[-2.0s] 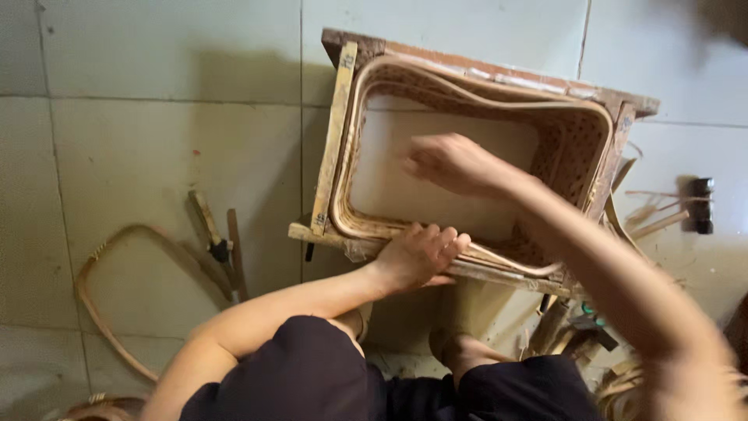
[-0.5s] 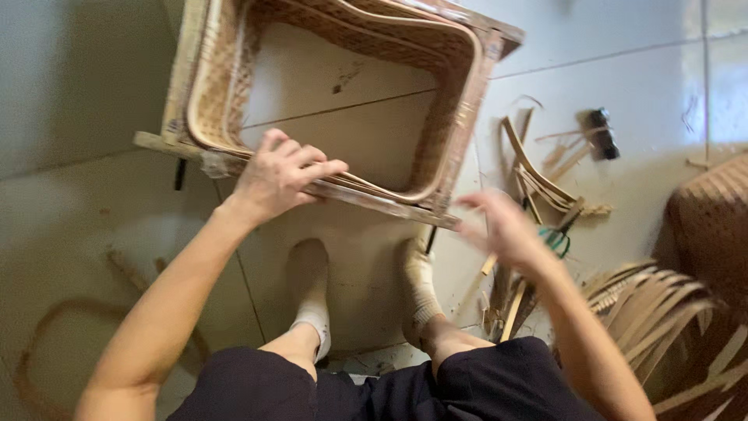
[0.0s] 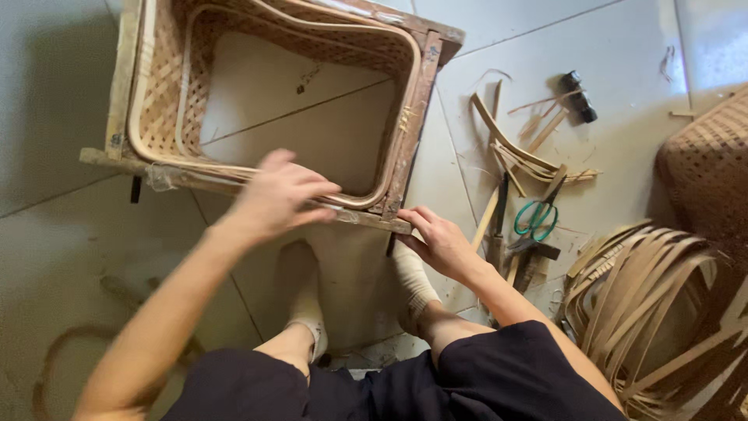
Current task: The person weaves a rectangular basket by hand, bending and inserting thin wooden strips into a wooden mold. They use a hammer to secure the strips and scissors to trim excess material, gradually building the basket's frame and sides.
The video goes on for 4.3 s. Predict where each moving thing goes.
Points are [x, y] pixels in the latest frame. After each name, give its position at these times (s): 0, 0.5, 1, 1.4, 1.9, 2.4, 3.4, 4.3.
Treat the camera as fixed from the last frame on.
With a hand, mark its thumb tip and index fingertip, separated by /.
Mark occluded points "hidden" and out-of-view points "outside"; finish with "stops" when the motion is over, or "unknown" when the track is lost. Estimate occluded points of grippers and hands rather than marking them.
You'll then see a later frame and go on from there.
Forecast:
woven basket in wooden mold: [278, 99] [277, 96] [286, 115] [289, 118] [287, 116] [292, 118] [301, 115] [279, 114]
hammer with wooden handle: [524, 262] [527, 258] [531, 254] [559, 248] [423, 35] [435, 54] [456, 115] [495, 284]
left hand: [325, 223]/[331, 189] [290, 205]/[300, 175] [340, 60]/outside [342, 50]/[305, 13] [337, 50]/[304, 10] [339, 50]/[304, 20] [432, 152]/[419, 145] [382, 228]/[405, 193]
right hand: [403, 240]/[401, 216] [525, 220]/[533, 210] [521, 253]/[537, 255] [558, 231]/[563, 232] [428, 44]/[432, 14] [436, 66]/[443, 40] [443, 125]/[453, 107] [485, 285]/[504, 270]

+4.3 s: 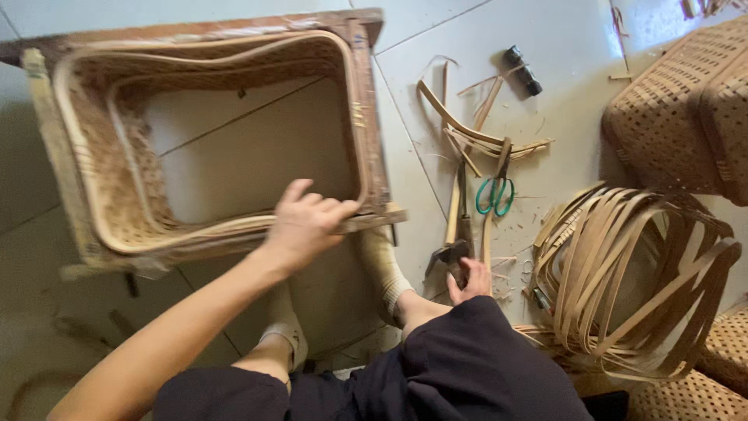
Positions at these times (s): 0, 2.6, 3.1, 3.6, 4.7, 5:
woven basket in wooden mold: [210, 140] [108, 182] stops
hammer with wooden handle: [458, 271] [432, 249] stops
long bamboo strip: hidden [255, 131] [234, 124] [235, 124] [256, 139] [221, 119]
left hand: [337, 239]/[353, 202] [268, 165]/[267, 157] [263, 163]/[259, 147] [265, 168]/[262, 153] [283, 148]/[281, 147] [296, 203]/[292, 208]

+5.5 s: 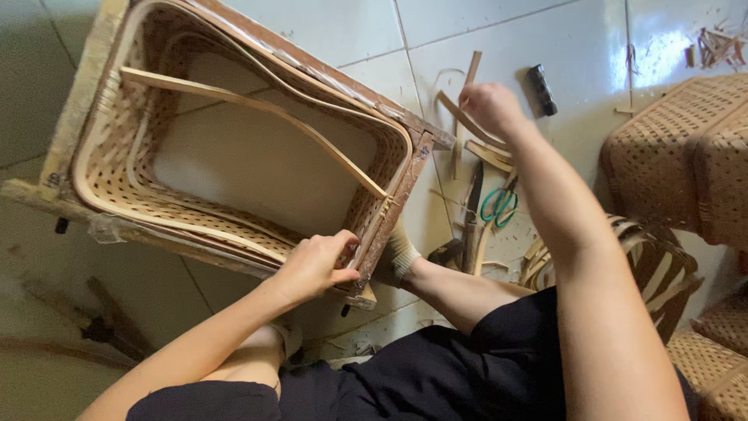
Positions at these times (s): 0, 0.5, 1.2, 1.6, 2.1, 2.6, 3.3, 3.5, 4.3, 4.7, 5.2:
woven basket in wooden mold: [240, 140] [271, 128] [288, 161] [282, 138] [268, 139] [268, 139] [268, 139] [268, 139] [268, 139] [289, 132] [308, 97]
long bamboo strip: [483, 240] [483, 240] [476, 278] [541, 270] [363, 161] [313, 160] [286, 144] [281, 141] [271, 132] [315, 108] [315, 108]
short curved bamboo strip: [470, 124] [476, 139] [486, 139] stops
green-handled scissors: [501, 201] [501, 201] [501, 201] [517, 217] [505, 217] [492, 216] stops
left hand: [359, 274]/[355, 241] [363, 274]/[358, 243] [343, 285]/[348, 272] [339, 272]/[356, 259] [405, 226]/[413, 194] [360, 186]/[363, 178] [323, 172]/[328, 169] [323, 169]/[326, 174] [316, 154]/[316, 168] [261, 254]/[283, 210] [324, 223]/[337, 179]
right hand: [463, 107]/[464, 101] [516, 167]/[515, 164] [477, 292]/[478, 296] [551, 293]/[548, 277] [260, 58]/[264, 50] [178, 30]/[195, 27] [200, 84]/[196, 69] [205, 94]/[205, 84] [282, 119]/[242, 89] [406, 232]/[398, 220] [434, 157]/[430, 151]

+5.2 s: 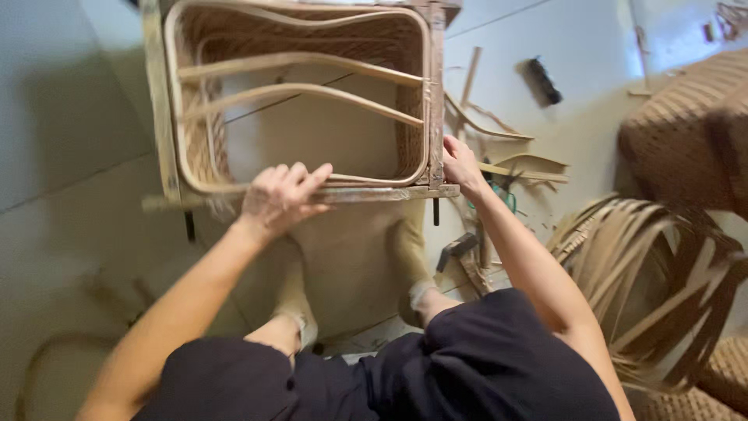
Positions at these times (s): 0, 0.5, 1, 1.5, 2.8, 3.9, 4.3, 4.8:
woven basket in wooden mold: [298, 96] [306, 108] [309, 108] [313, 109] [326, 118] [297, 110] [310, 119] [303, 114]
hammer with wooden handle: [467, 263] [467, 263] [480, 258] [521, 240] [214, 48] [374, 123] [497, 255] [468, 255]
left hand: [323, 211]/[328, 168] [352, 210]/[352, 174] [359, 213]/[356, 177] [359, 214]/[357, 179] [208, 178]/[200, 149] [288, 210]/[262, 156] [361, 227]/[359, 187] [363, 223]/[358, 186]
right hand: [431, 140]/[428, 135] [495, 209]/[503, 207] [468, 255]/[487, 234] [504, 242]/[510, 232] [257, 75]/[223, 26] [388, 131]/[377, 100] [493, 260]/[507, 246] [478, 135]/[479, 121]

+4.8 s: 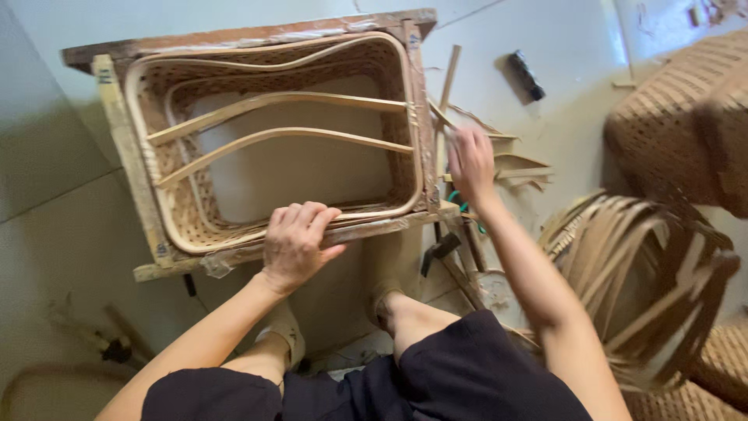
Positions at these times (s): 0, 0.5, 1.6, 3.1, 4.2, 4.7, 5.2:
woven basket in wooden mold: [275, 143] [277, 141] [278, 139] [278, 139] [286, 127] [284, 133] [288, 134]
short curved bamboo strip: [458, 129] [484, 57] [374, 142] [358, 140] [377, 125] [375, 129] [368, 127]
short flat bamboo strip: [446, 94] [446, 94] [446, 94] [446, 94] [446, 94] [446, 94] [463, 100]
left hand: [341, 249]/[336, 212] [342, 248]/[334, 214] [347, 214]/[319, 190] [317, 142]/[321, 130] [316, 51]/[312, 43] [314, 57]/[310, 46] [327, 255]/[318, 219]
right hand: [455, 151]/[455, 137] [475, 42]/[473, 39] [358, 52]/[353, 59] [354, 57]/[355, 59] [357, 62]/[363, 64] [366, 65]/[375, 62] [464, 67]/[465, 65]

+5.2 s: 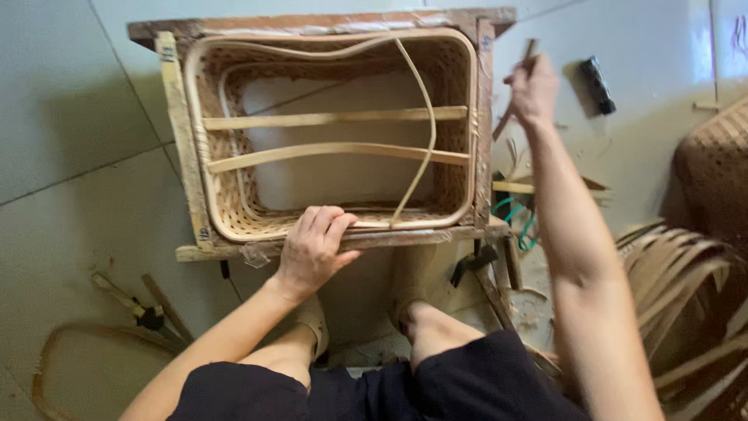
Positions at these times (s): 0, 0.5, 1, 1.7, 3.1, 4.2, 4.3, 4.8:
woven basket in wooden mold: [333, 132] [335, 136] [333, 136] [320, 141] [319, 133] [323, 132] [316, 133] [328, 135]
short flat bamboo strip: [514, 99] [427, 133] [399, 140] [396, 138] [385, 131] [378, 132] stops
short pale bamboo strip: [535, 189] [535, 189] [535, 189] [535, 189] [535, 189] [535, 189] [535, 189] [578, 134]
left hand: [357, 255]/[352, 218] [360, 254]/[353, 225] [360, 251]/[344, 226] [332, 58]/[331, 42] [317, 40]/[311, 30] [287, 51]/[283, 44] [287, 55]/[280, 46] [292, 57]/[293, 46]
right hand: [520, 64]/[522, 62] [445, 34]/[439, 33] [389, 57]/[387, 61] [380, 70]/[384, 73] [364, 67]/[371, 48] [503, 46]/[500, 40] [527, 103]/[524, 100] [557, 109]/[563, 109]

